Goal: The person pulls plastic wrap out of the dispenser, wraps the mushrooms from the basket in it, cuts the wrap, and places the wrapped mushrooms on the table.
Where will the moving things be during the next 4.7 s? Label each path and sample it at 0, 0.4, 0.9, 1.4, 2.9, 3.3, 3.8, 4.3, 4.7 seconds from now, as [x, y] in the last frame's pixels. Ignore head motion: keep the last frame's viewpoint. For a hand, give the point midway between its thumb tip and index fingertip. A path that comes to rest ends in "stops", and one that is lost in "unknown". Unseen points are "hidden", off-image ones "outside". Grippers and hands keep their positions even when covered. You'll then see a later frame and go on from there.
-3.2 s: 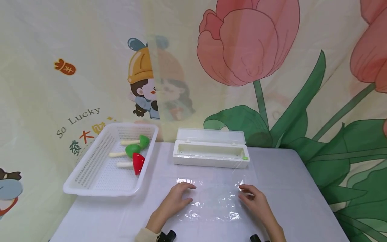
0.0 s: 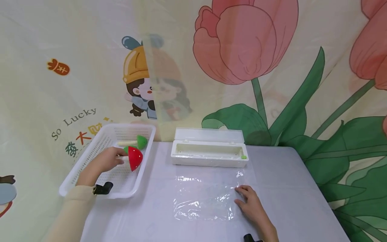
red-capped toy mushroom: [132, 158] [131, 155] [156, 173] [188, 197] [213, 193] [214, 190] [219, 192] [217, 193] [221, 198]
left hand: [123, 162] [121, 158] [148, 178] [181, 202] [193, 203] [188, 206] [208, 216] [211, 210] [208, 206]
right hand: [235, 196] [235, 195] [235, 195] [235, 195] [238, 203] [241, 221] [244, 223] stops

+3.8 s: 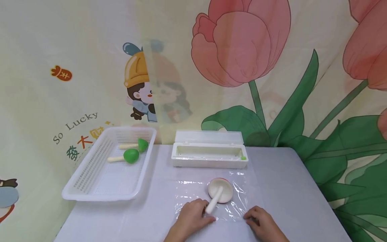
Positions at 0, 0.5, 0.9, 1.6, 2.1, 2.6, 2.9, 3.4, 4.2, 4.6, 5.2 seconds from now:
red-capped toy mushroom: [219, 193] [217, 193] [221, 199] [224, 202] [224, 203] [223, 201] stops
clear plastic wrap sheet: [210, 196] [210, 197] [210, 197] [211, 195] [211, 194] [211, 193] [210, 193] [209, 193] [209, 191] [210, 189] [211, 187]
left hand: [209, 217] [212, 210] [208, 207] [207, 205] [207, 205] [207, 204] [197, 203] [181, 226] [185, 207] [190, 190] [194, 184]
right hand: [245, 223] [245, 223] [246, 223] [245, 209] [234, 196] [229, 194] [227, 197] [227, 196] [225, 196] stops

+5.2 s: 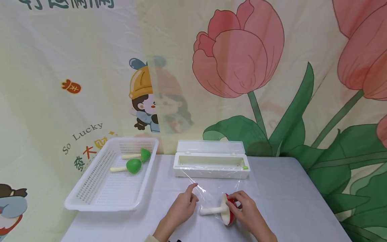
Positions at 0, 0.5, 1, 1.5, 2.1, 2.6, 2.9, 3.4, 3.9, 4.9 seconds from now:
red-capped toy mushroom: [223, 210] [223, 208] [225, 205] [221, 202] [219, 194] [213, 192] [212, 188] [211, 190] [212, 191] [214, 193]
clear plastic wrap sheet: [212, 196] [212, 195] [212, 194] [211, 194] [209, 190] [207, 188] [206, 186] [207, 186] [208, 187] [211, 187]
left hand: [195, 193] [206, 213] [207, 210] [203, 208] [205, 202] [200, 201] stops
right hand: [225, 203] [226, 197] [236, 195] [229, 202] [223, 197] [216, 192] [215, 188] [223, 191] [222, 185] [222, 180]

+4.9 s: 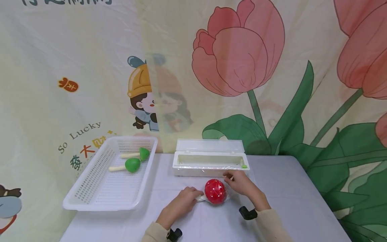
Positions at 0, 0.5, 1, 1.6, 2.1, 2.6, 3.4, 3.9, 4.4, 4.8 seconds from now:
red-capped toy mushroom: [213, 192] [213, 191] [212, 190] [216, 189] [220, 188] stops
clear plastic wrap sheet: [211, 187] [211, 186] [210, 186] [212, 185] [226, 184] stops
left hand: [199, 199] [199, 200] [199, 199] [200, 192] [212, 177] [217, 174] [235, 166] [244, 166] [243, 166] [239, 166]
right hand: [222, 179] [219, 176] [214, 181] [227, 173] [244, 167] [247, 167] [240, 166] stops

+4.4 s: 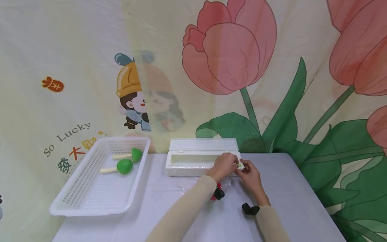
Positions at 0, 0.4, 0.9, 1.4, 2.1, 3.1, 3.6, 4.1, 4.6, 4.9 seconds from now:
small green slide cutter: [240, 165] [235, 165] [234, 166] [227, 165] [226, 164] [223, 164] [217, 166] [206, 165] [193, 165] [189, 164]
left hand: [237, 165] [233, 165] [231, 166] [224, 166] [223, 166] [221, 167] [216, 167] [204, 167] [191, 166] [186, 166]
right hand: [237, 166] [235, 166] [236, 165] [237, 165] [228, 166] stops

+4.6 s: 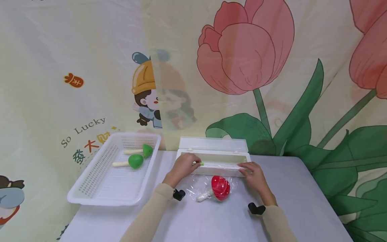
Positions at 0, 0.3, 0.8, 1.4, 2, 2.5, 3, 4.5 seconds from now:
red-capped toy mushroom: [218, 189] [218, 189] [218, 189] [218, 189] [217, 188] [218, 196] [216, 202] [213, 197]
clear plastic wrap sheet: [211, 186] [211, 186] [211, 186] [211, 186] [214, 185] [217, 192] [215, 196] [216, 198]
small green slide cutter: [202, 163] [198, 163] [185, 162] [179, 162] stops
left hand: [200, 165] [195, 165] [184, 163] [175, 162] [201, 190] [206, 205] [204, 211] [199, 206]
right hand: [238, 168] [238, 168] [238, 168] [239, 168] [227, 175] [229, 183] [230, 190] [224, 195]

